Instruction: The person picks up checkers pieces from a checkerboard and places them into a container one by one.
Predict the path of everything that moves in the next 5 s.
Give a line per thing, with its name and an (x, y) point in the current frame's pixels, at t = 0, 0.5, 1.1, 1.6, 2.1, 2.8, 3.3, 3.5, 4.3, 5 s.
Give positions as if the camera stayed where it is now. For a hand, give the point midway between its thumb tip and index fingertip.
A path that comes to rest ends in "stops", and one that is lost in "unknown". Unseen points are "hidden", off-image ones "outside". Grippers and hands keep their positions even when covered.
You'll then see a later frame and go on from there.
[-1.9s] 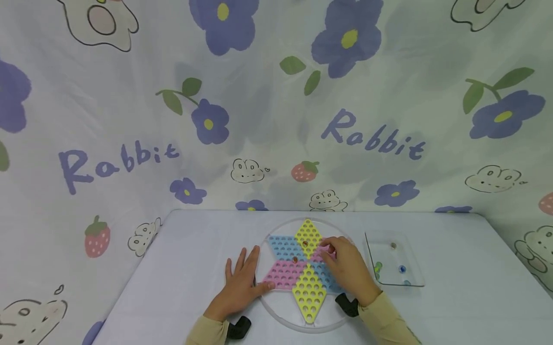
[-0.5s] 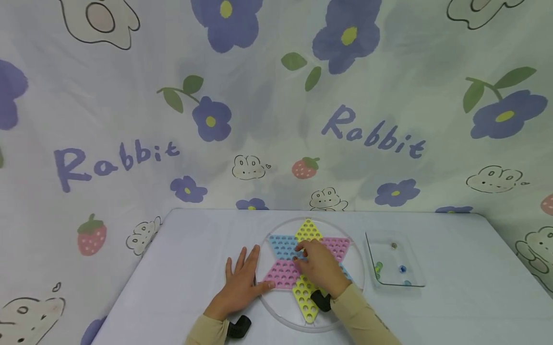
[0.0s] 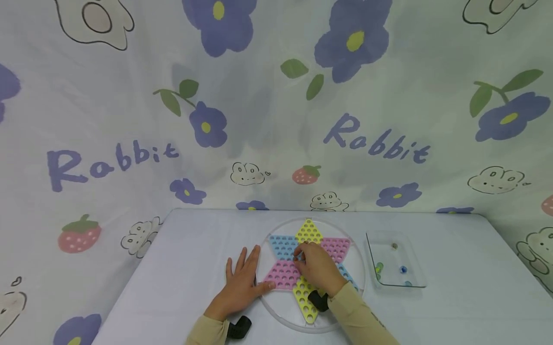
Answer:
brownish glass marble: (296, 258) (296, 260) (304, 264) (316, 253) (329, 250) (349, 253) (365, 253) (371, 253) (373, 260) hidden
right hand: (285, 263) (285, 266) (293, 271) (307, 257) (320, 254) (340, 257) (357, 257) (362, 257) (364, 264) (361, 251)

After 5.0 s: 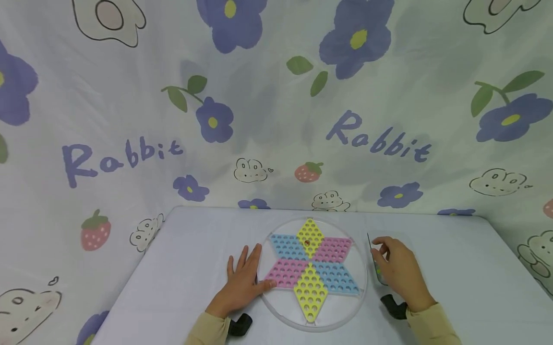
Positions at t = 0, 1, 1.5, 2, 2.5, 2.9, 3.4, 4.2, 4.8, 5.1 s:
amber glass marble: (307, 242) (307, 242) (307, 242) (307, 242) (307, 242) (307, 240) (306, 241) (309, 240) (316, 241) (322, 239)
right hand: (365, 248) (329, 242) (316, 240) (305, 239) (297, 241) (296, 242) (296, 244) (299, 245) (307, 244) (313, 243)

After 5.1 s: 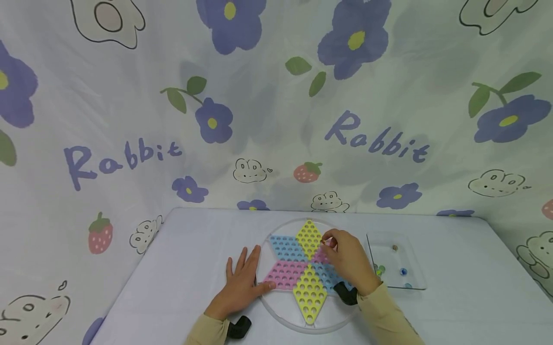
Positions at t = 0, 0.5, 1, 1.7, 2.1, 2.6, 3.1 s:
amber glass marble: (322, 241) (334, 242) (348, 244) (363, 249) (372, 250) (376, 255) hidden
right hand: (313, 245) (326, 246) (339, 248) (355, 253) (364, 255) (368, 259) (367, 262)

